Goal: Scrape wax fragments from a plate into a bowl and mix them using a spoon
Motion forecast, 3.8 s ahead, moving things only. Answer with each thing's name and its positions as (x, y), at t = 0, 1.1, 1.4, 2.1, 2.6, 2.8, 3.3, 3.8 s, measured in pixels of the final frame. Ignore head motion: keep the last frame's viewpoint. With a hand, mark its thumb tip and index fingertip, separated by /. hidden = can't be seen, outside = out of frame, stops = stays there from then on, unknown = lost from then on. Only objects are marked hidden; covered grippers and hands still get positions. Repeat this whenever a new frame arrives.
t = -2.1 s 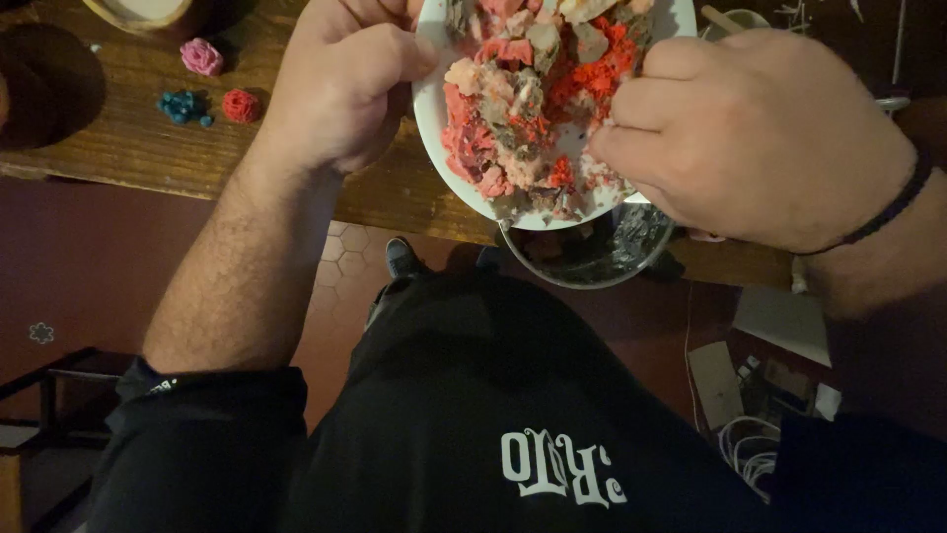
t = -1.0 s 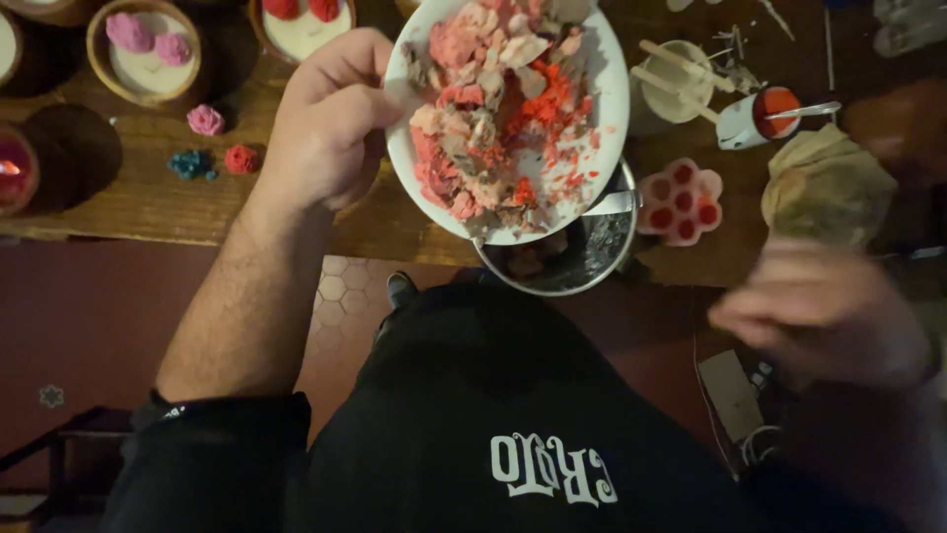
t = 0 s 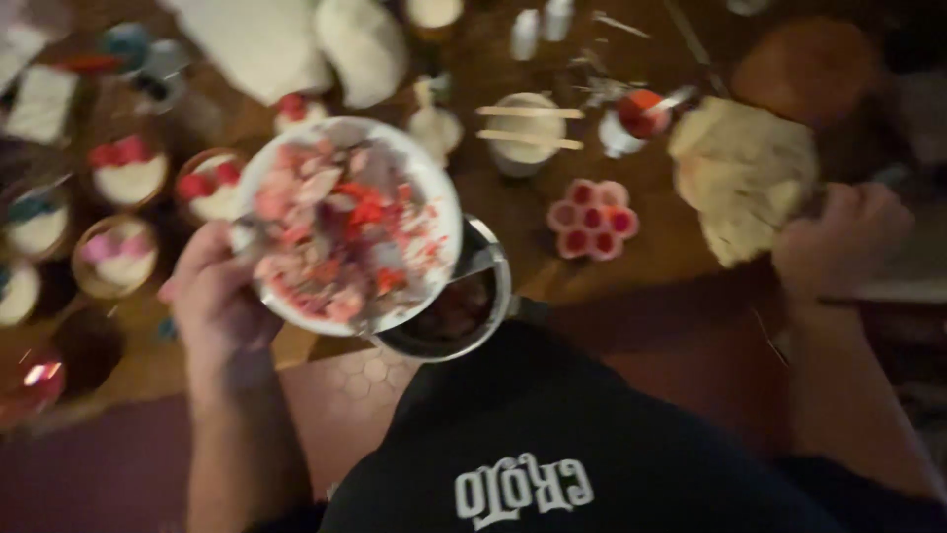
white plate of wax fragments: (346, 225) (317, 236) (307, 209) (367, 180) (380, 181) (381, 183) (370, 190) (359, 191)
yellowish cloth rag: (744, 175) (725, 168) (725, 167) (727, 160) (726, 157) (720, 160) (557, 182) (557, 182)
left hand: (264, 262)/(258, 241) (225, 299)/(216, 289) (208, 258)/(196, 247) (258, 164)/(254, 156) (279, 166)/(280, 157) (288, 170)/(289, 158) (290, 173)/(290, 166) (284, 174)/(287, 168)
right hand: (819, 222)/(835, 201) (755, 191)/(769, 190) (752, 189)/(771, 190) (739, 206)/(759, 189) (740, 204)/(755, 196) (716, 216)/(757, 209) (405, 229)/(424, 237) (391, 223)/(415, 246)

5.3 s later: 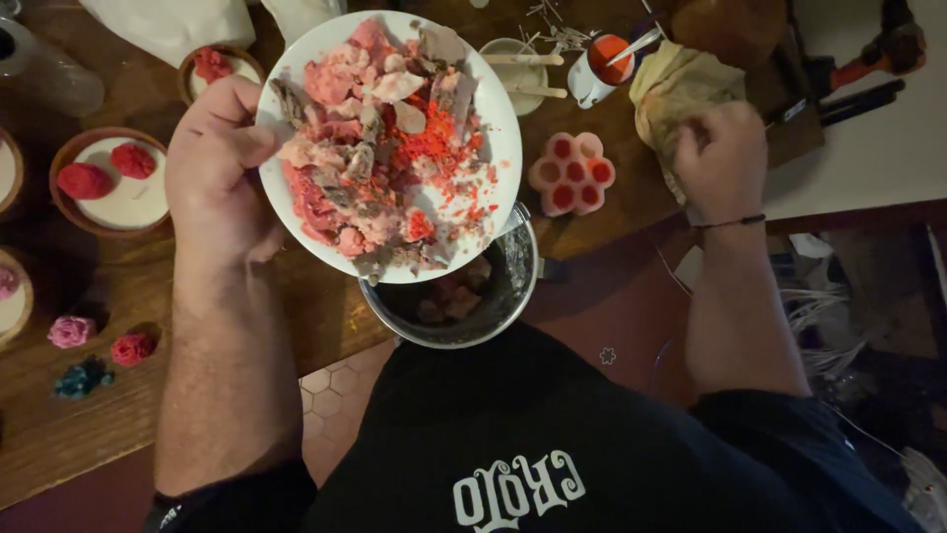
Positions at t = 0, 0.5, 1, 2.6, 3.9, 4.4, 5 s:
large metal spoon: (512, 222) (512, 222) (512, 222) (574, 253) (540, 224) (561, 257) (542, 231)
yellowish cloth rag: (684, 101) (683, 102) (676, 121) stops
left hand: (268, 144)/(275, 125) (287, 142)/(285, 127) (280, 147)/(281, 139) (282, 154)/(279, 146) stops
right hand: (689, 132)/(694, 133) (693, 132)/(700, 135) (568, 222)/(573, 189) (731, 237)/(679, 261) (709, 232)/(672, 227) (737, 223)/(706, 248) (698, 219)/(679, 238)

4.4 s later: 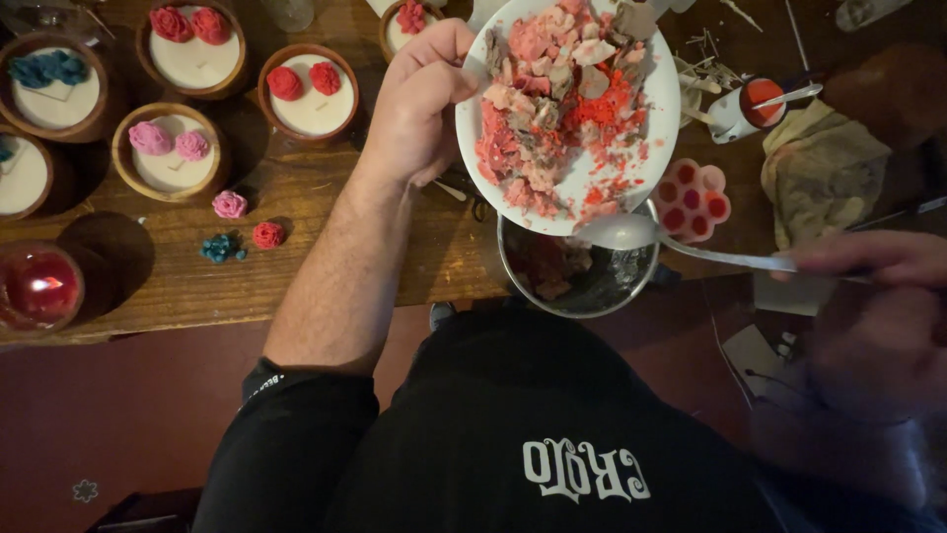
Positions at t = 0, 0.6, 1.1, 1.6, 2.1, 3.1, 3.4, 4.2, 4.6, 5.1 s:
large metal spoon: (692, 252) (679, 224) (685, 232) (693, 229) (687, 214) (697, 278) (713, 216) (755, 140) (733, 192) (754, 163)
right hand: (898, 261)/(852, 280) (849, 250)/(822, 265) (891, 295)/(880, 285) (785, 323)/(831, 312) (797, 277)/(809, 268) (867, 307)/(816, 292) (887, 240)/(902, 245) (910, 200)/(910, 181) (928, 201)/(868, 209) (926, 196)/(898, 193)

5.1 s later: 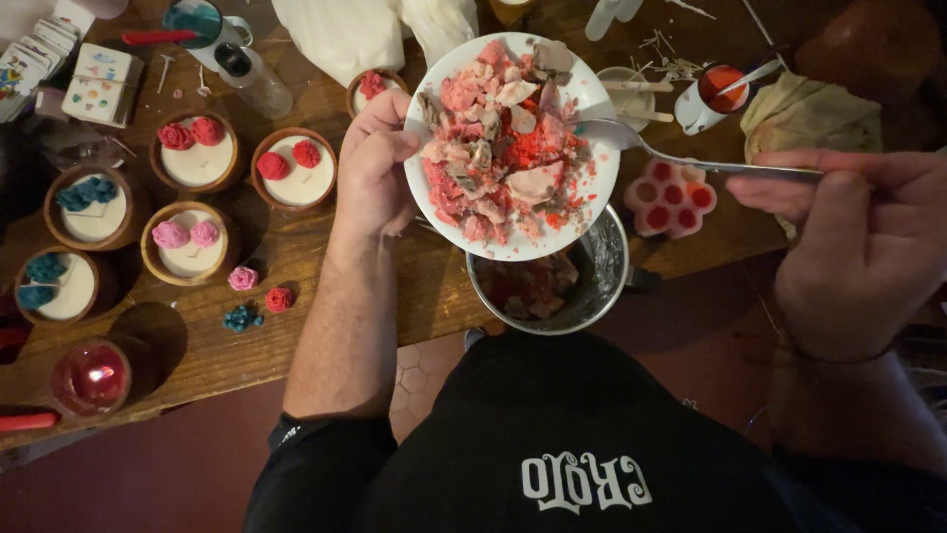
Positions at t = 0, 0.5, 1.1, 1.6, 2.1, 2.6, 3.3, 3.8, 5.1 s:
large metal spoon: (688, 161) (684, 151) (678, 190) (678, 217) (666, 240) (647, 230) (656, 252) (677, 248) (685, 80)
right hand: (855, 166)/(830, 166) (840, 157)/(816, 156) (848, 174)/(824, 180) (857, 194)/(789, 206) (829, 228)/(760, 241) (794, 236)/(779, 249) (819, 288)/(779, 267) (820, 231)/(818, 233) (812, 93)/(816, 84)

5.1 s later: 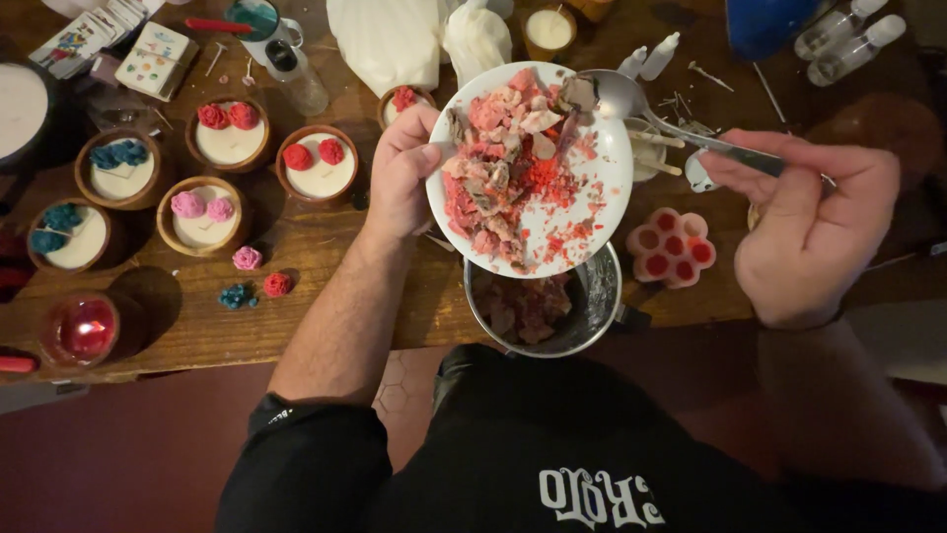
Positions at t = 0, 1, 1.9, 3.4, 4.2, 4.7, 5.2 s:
large metal spoon: (685, 135) (683, 217) (669, 179) (660, 198) (636, 187) (612, 236) (638, 197)
right hand: (800, 163)/(803, 155) (803, 244)/(804, 221) (785, 198)/(782, 186) (782, 218)/(785, 206) (718, 203)/(662, 193) (675, 236)/(645, 239) (725, 232)/(675, 210)

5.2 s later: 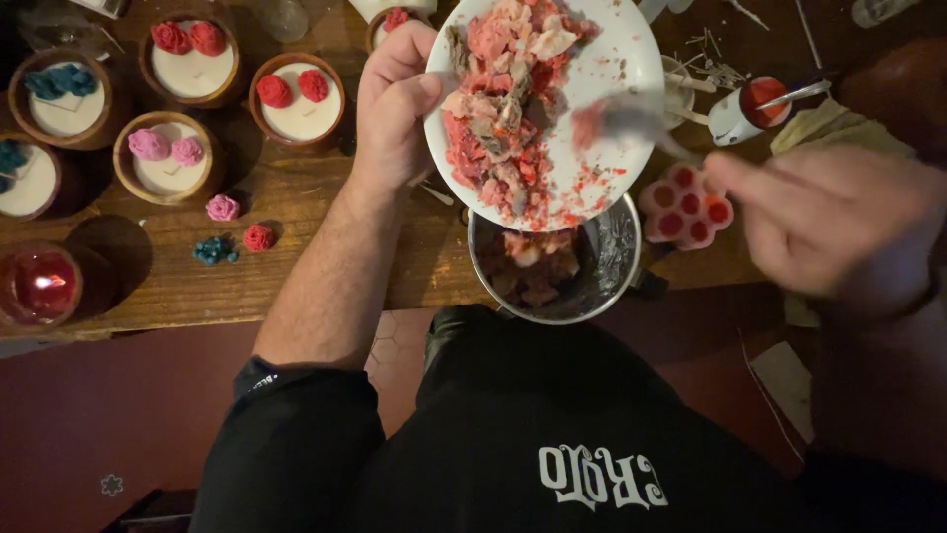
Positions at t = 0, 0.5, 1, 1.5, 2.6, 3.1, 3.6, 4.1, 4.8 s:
large metal spoon: (669, 145) (635, 205) (636, 183) (625, 197) (631, 207) (649, 170) (639, 222) (652, 213) (640, 261)
right hand: (767, 188)/(713, 161) (730, 207)/(679, 208) (729, 189)/(674, 187) (755, 196)/(679, 193) (726, 224)/(680, 205) (798, 231)/(712, 177) (785, 237)/(707, 212) (780, 248)/(717, 202) (768, 291)/(696, 268)

